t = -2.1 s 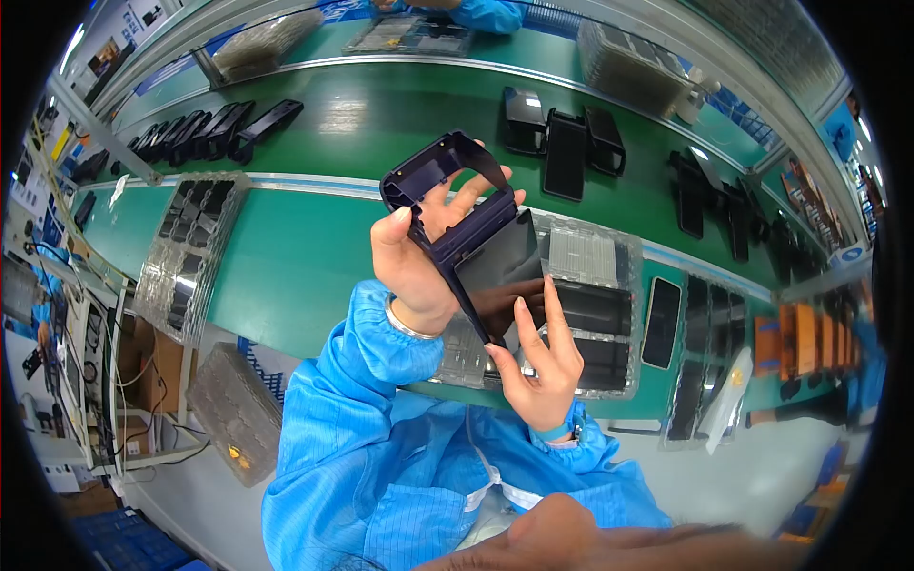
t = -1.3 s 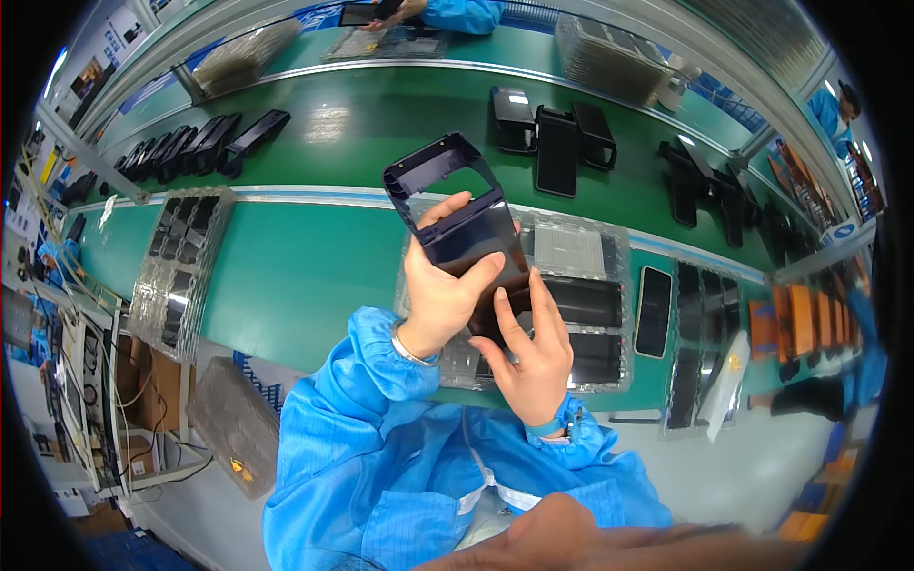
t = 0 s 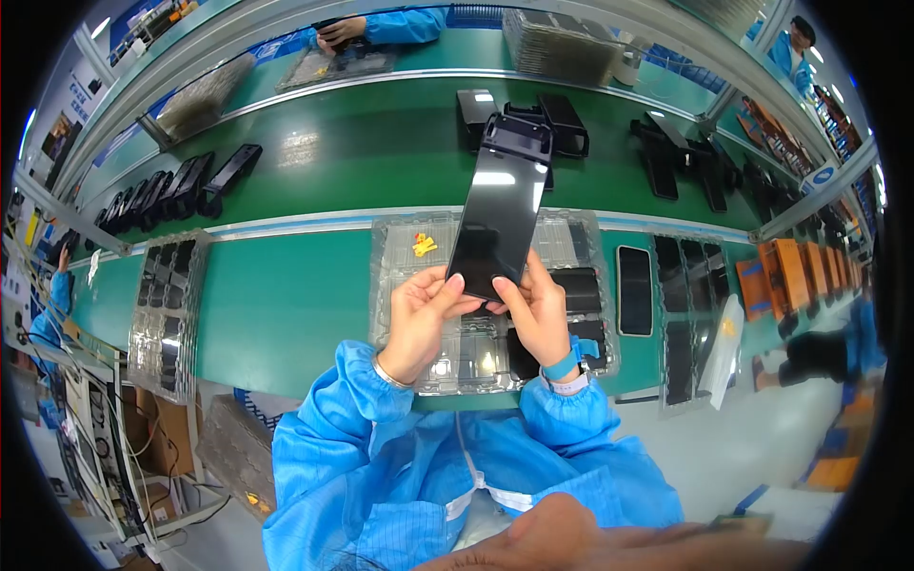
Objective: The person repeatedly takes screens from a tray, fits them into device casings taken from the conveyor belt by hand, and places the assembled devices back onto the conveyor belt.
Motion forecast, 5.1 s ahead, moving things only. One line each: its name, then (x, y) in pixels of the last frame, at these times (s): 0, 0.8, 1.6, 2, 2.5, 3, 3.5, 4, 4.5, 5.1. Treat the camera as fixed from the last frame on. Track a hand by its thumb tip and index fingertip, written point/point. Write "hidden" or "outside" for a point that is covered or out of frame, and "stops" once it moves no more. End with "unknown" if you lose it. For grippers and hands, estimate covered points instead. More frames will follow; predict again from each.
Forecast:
dark blue device casing: (503, 207) (443, 140) stops
black display screen: (497, 226) (445, 146) stops
black display screen: (574, 288) (556, 291) (491, 338) (511, 287) (522, 263) (536, 259) (620, 294) (613, 278) (603, 288) (560, 280)
dark blue device casing: (230, 177) (230, 177) (230, 177) (230, 177) (230, 177) (230, 177) (230, 177) (230, 177) (182, 197) hidden
left hand: (457, 277)/(467, 267) (479, 213)/(488, 211) (446, 275)/(442, 273) (413, 238)/(405, 233) (503, 325)/(502, 306) (497, 332)/(492, 324) (390, 231)/(369, 206) (256, 206)/(231, 206) (261, 198)/(228, 189) (205, 208)/(180, 170)
right hand: (498, 282)/(514, 237) (545, 318)/(568, 240) (515, 323)/(472, 347) (546, 286)/(489, 282) (546, 288)/(499, 273) (545, 292)/(525, 255) (579, 341)/(609, 251) (598, 339)/(597, 256) (578, 361)/(580, 272) (549, 342)/(539, 274)

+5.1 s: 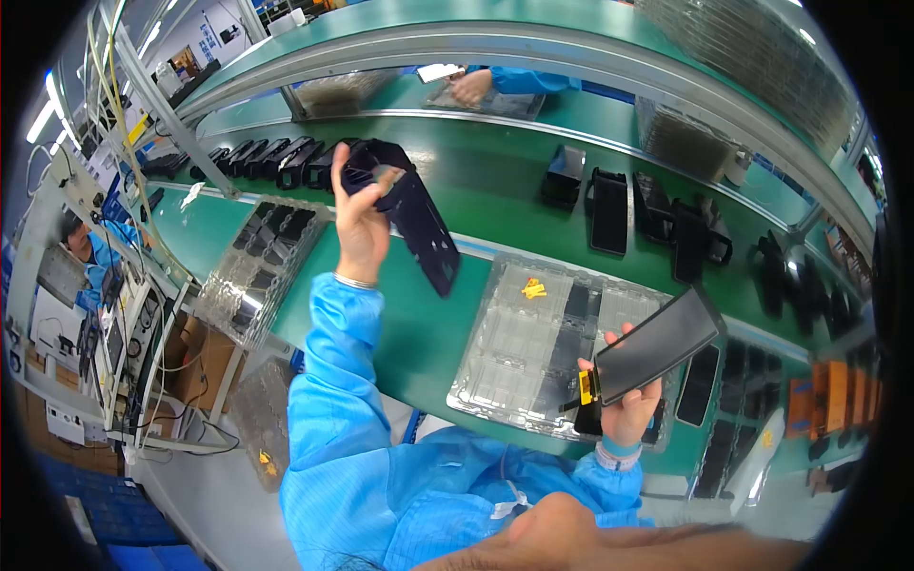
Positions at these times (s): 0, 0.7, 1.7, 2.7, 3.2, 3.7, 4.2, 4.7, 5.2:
black display screen: (654, 347) (670, 365) (655, 393) (589, 344) (563, 328) (574, 320) (596, 331) (604, 305) (609, 287)
dark blue device casing: (407, 211) (506, 310) (540, 304) (540, 299) (544, 298) (562, 297) (579, 304) (625, 309) (656, 295)
left hand: (372, 188)/(351, 146) (450, 230)/(524, 213) (446, 241)/(516, 210) (450, 256)/(519, 210) (473, 265)/(538, 218) (585, 322)/(557, 263) (576, 326)/(557, 269) (596, 388)/(603, 365) (583, 392)/(581, 362)
right hand: (632, 394)/(637, 338) (638, 410)/(668, 349) (587, 419)/(659, 371) (549, 398)/(588, 358) (545, 398)/(569, 356) (542, 395)/(568, 354) (536, 401)/(583, 345) (647, 366)/(592, 334) (589, 369)/(622, 326)

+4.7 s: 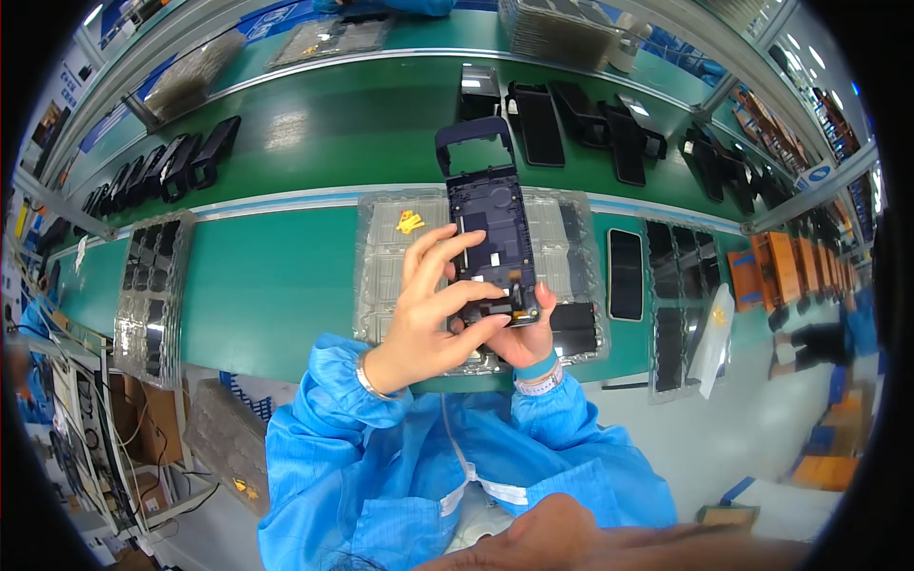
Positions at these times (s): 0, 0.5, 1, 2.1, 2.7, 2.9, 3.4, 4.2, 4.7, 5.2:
black display screen: (438, 233) (455, 203) (466, 184) (413, 108) stops
dark blue device casing: (488, 226) (527, 196) (471, 165) (413, 102) stops
black display screen: (573, 330) (573, 330) (573, 330) (483, 284) (464, 294) (492, 263) (498, 250) (580, 235) (587, 250) (552, 246)
left hand: (496, 322)/(496, 295) (487, 327)/(474, 293) (428, 238)/(440, 230) (426, 245)/(425, 220) (407, 219)/(401, 216) (394, 213)/(385, 211) (492, 307)/(490, 293) (423, 235)/(416, 233) (265, 170)/(238, 168) (242, 154)/(208, 158)
right hand: (555, 280)/(477, 257) (486, 299)/(514, 239) (507, 282)/(500, 276) (557, 285)/(494, 259) (514, 275)/(455, 277) (533, 267)/(478, 256) (527, 272)/(483, 253) (592, 256)/(576, 221) (561, 306)/(590, 226) (579, 298)/(547, 230)

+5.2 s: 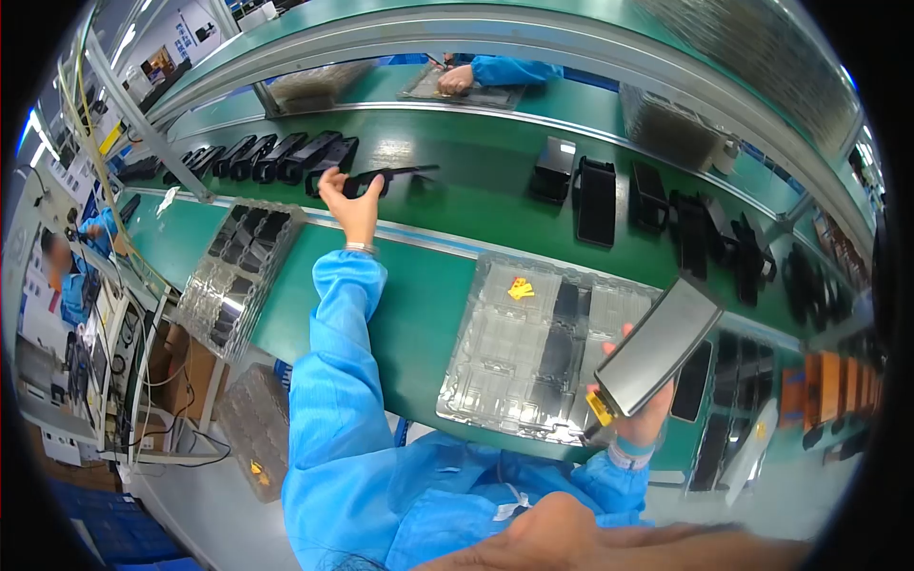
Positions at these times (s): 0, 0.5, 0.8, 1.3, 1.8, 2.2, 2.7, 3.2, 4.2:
black display screen: (657, 347) (641, 356) (656, 352) (657, 358) (658, 395) (654, 406) (569, 353) (548, 342) (556, 350)
dark blue device casing: (374, 178) (410, 199) (440, 195) (506, 308) (530, 320) (524, 318) (525, 310) (529, 313) (544, 317)
left hand: (379, 177)/(343, 169) (417, 185)/(364, 151) (396, 167)/(389, 148) (434, 212)/(510, 198) (448, 223)/(527, 208) (434, 230)/(511, 208) (454, 258)/(524, 214) (476, 271)/(539, 221) (566, 333)/(551, 277)
right hand: (665, 393)/(649, 329) (637, 410)/(632, 336) (636, 402)/(644, 338) (630, 403)/(655, 340) (601, 441)/(655, 372) (579, 428)/(639, 382) (540, 406)/(570, 368) (535, 405)/(555, 364) (532, 408)/(575, 352)

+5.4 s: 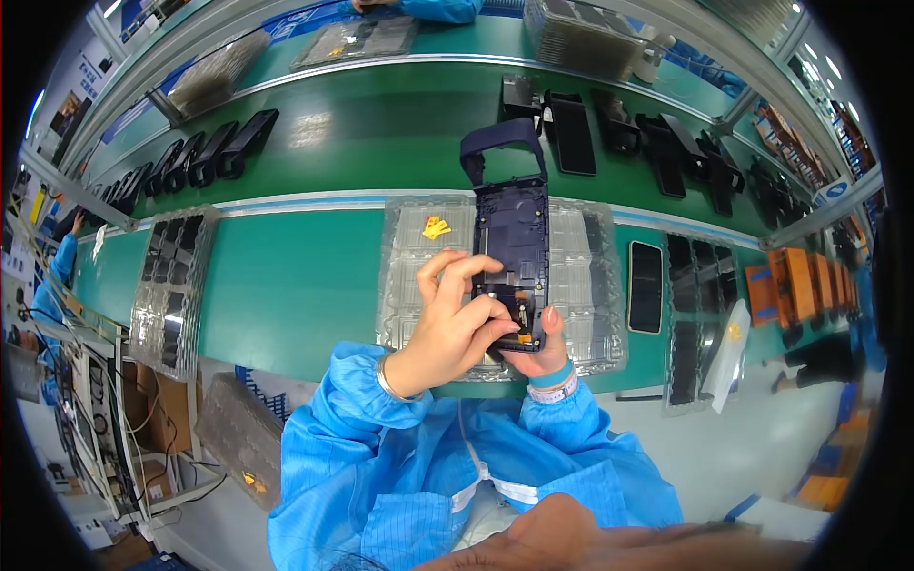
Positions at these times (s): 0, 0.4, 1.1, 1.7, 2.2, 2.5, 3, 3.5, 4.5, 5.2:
black display screen: hidden hidden (484, 155) (474, 136) stops
dark blue device casing: (510, 236) (552, 208) (483, 148) (548, 131) stops
clear plastic tray: (501, 288) (501, 288) (500, 288) (495, 269) (255, 319) (188, 438) (236, 441) stops
white foam sheet: hidden hidden hidden (414, 285) (294, 309) (261, 362) (292, 396) (292, 396) (292, 396) hidden
white foam sheet: hidden hidden hidden (562, 300) (562, 300) (562, 300) (590, 246) (625, 284) (370, 428) hidden
left hand: (509, 327)/(500, 320) (490, 329)/(494, 313) (453, 187)/(463, 192) (357, 259)/(344, 233) (233, 426)/(233, 414) (247, 502)/(249, 496) (277, 486)/(284, 494) (280, 450)/(261, 453) (351, 422)/(343, 406) (296, 393)/(289, 401)
right hand: (554, 308)/(487, 275) (498, 308)/(560, 242) (600, 281)/(616, 263) (628, 297)/(632, 283) (350, 388)/(326, 348) (311, 376)/(299, 366) (620, 296)/(631, 288) (614, 353)/(619, 352) (332, 397)/(335, 393) (452, 241)/(446, 209)

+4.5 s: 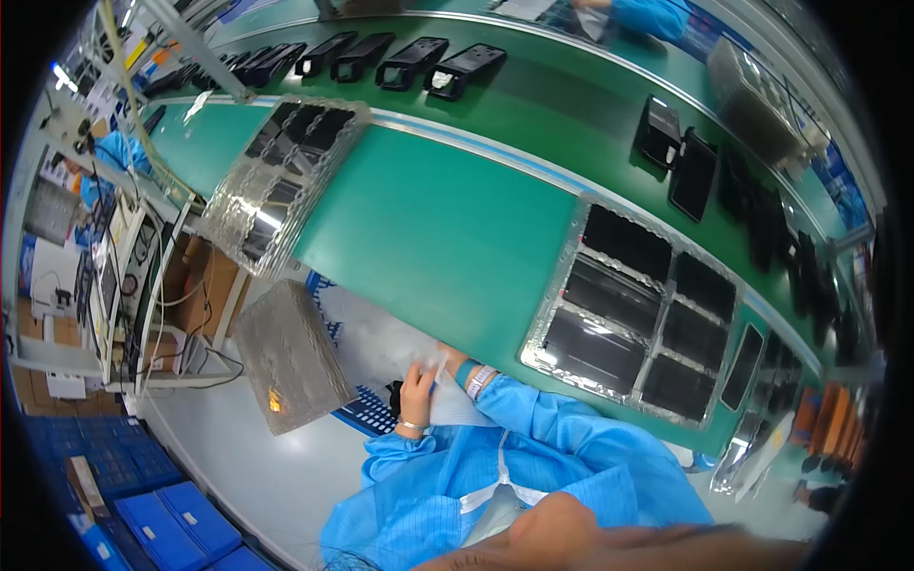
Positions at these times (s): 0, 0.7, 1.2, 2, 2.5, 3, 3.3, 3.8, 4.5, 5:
black display screen: (627, 241) (627, 241) (636, 238) (675, 368) (718, 316) (713, 307) (712, 304) (746, 320) (753, 322) (772, 337)
left hand: (432, 386)/(431, 368) (366, 330)/(354, 334) (510, 317)/(517, 300) (651, 257)/(648, 252) (674, 304)/(686, 292) (691, 351)/(704, 343) (700, 366)/(718, 341) (691, 359)/(708, 350) (695, 358)/(695, 346) (615, 236)/(600, 218)
right hand: (422, 354)/(424, 350) (636, 257)/(643, 226) (637, 271)/(648, 230) (703, 363)/(666, 348) (729, 337)/(701, 307) (722, 335)/(692, 309) (720, 338)/(685, 321) (746, 348)/(722, 305) (749, 355)/(733, 308) (769, 370)/(762, 317)

